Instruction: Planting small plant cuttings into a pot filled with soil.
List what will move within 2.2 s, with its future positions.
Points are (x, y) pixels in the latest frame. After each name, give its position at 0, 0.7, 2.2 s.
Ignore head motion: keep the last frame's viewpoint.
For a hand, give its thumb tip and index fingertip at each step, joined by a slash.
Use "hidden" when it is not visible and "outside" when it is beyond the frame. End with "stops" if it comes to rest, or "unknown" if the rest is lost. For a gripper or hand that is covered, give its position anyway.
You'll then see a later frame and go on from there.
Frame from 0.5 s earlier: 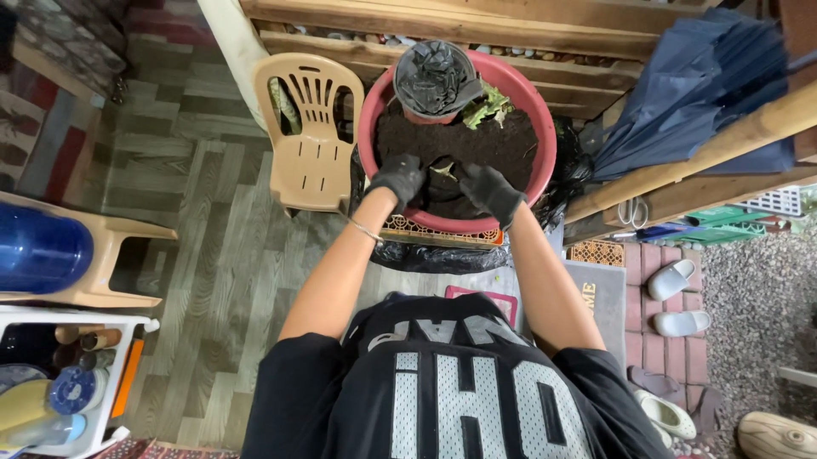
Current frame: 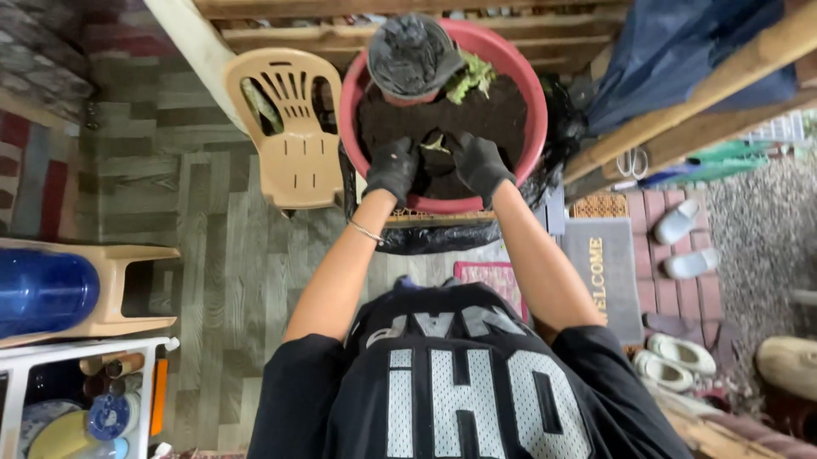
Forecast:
small black nursery bag with plant stem: (438, 156) (523, 126) hidden
small pot lined with black plastic: (412, 59) (412, 59) (393, 30)
left hand: (416, 151)/(414, 147) (367, 134)/(363, 119) (413, 126)/(408, 128)
right hand: (454, 151)/(456, 144) (548, 123)/(545, 127) (399, 50)/(393, 30)

